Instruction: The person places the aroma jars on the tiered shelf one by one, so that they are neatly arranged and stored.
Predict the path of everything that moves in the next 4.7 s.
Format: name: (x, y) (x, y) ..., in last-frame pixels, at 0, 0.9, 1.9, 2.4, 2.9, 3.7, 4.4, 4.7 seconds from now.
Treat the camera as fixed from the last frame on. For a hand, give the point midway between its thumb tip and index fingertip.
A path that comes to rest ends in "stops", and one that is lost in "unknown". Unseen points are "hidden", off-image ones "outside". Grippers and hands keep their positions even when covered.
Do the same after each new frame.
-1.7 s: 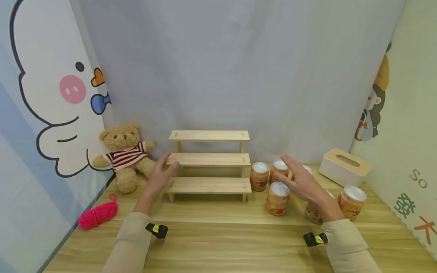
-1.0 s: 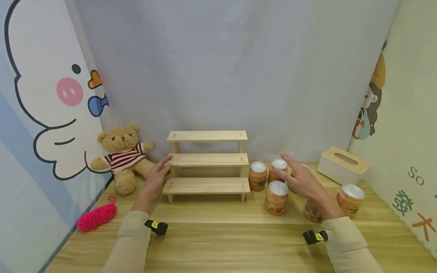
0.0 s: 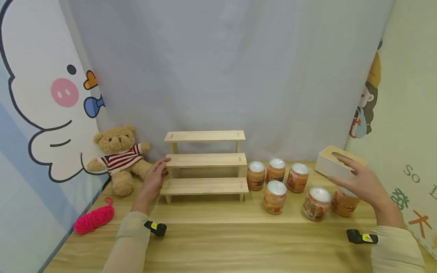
orange aroma jar with silver lid: (345, 203) (346, 199) (349, 192) (335, 166) (285, 150) (229, 137) (204, 123) (195, 123)
right hand: (323, 165) (338, 187) (340, 181) (327, 158) (277, 142) (222, 129) (197, 117) (189, 117)

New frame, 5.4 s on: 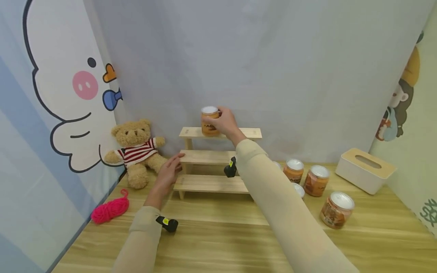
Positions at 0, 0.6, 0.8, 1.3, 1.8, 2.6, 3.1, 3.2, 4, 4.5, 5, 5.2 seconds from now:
orange aroma jar with silver lid: (337, 210) (337, 210) (337, 210) (337, 210) (337, 210) (340, 209) (338, 208) (338, 208) (343, 195) (322, 176) (292, 156) (280, 148)
right hand: (205, 116) (218, 116) (231, 119) (278, 131) (322, 154) (328, 195) (330, 197) (329, 196) (334, 184) (316, 164) (285, 147) (274, 138)

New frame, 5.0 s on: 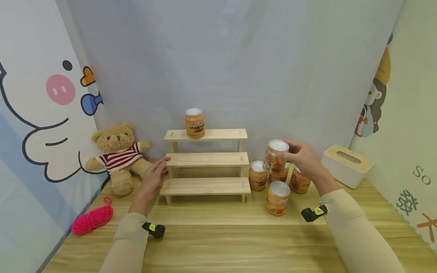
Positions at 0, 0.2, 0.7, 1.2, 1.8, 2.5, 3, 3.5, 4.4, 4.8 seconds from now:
orange aroma jar with silver lid: (276, 155) (264, 148) (239, 129) (228, 122) stops
right hand: (270, 146) (259, 138) (234, 121) (222, 116) (223, 115) (250, 126) (268, 157) (271, 180) (270, 187) (271, 186)

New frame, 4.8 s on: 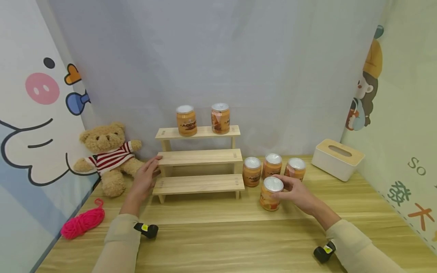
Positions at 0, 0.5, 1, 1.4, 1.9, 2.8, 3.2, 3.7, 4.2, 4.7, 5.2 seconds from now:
orange aroma jar with silver lid: (271, 193) (268, 182) (249, 167) (230, 156) (208, 148) (185, 147) stops
right hand: (265, 182) (263, 172) (245, 156) (227, 148) (205, 139) (180, 140) (181, 140) (186, 139) (214, 143) (266, 150) (292, 156)

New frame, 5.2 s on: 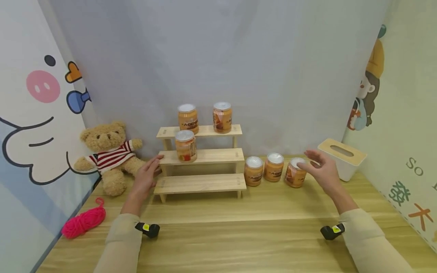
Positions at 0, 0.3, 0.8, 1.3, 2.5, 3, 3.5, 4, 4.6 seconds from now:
orange aroma jar with silver lid: (296, 173) (296, 173) (297, 173) (300, 174) (279, 151) (248, 148) (230, 146) (221, 145) (220, 144)
right hand: (294, 156) (294, 161) (289, 163) (291, 162) (272, 143) (241, 140) (224, 137) (216, 136) (214, 136)

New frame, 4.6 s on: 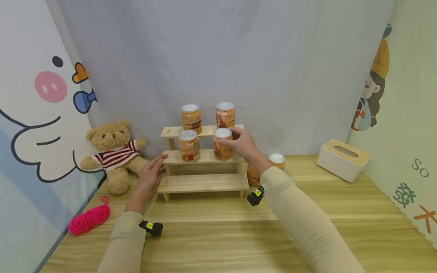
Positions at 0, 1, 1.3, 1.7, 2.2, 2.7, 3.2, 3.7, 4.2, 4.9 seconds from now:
orange aroma jar with silver lid: (277, 162) (277, 162) (277, 162) (276, 167) (277, 167) (276, 166) (277, 167) (283, 166) (289, 158) (276, 158)
right hand: (217, 136) (256, 139) (270, 144) (273, 155) (269, 159) (268, 160) (269, 158) (275, 155) (279, 150) (266, 150)

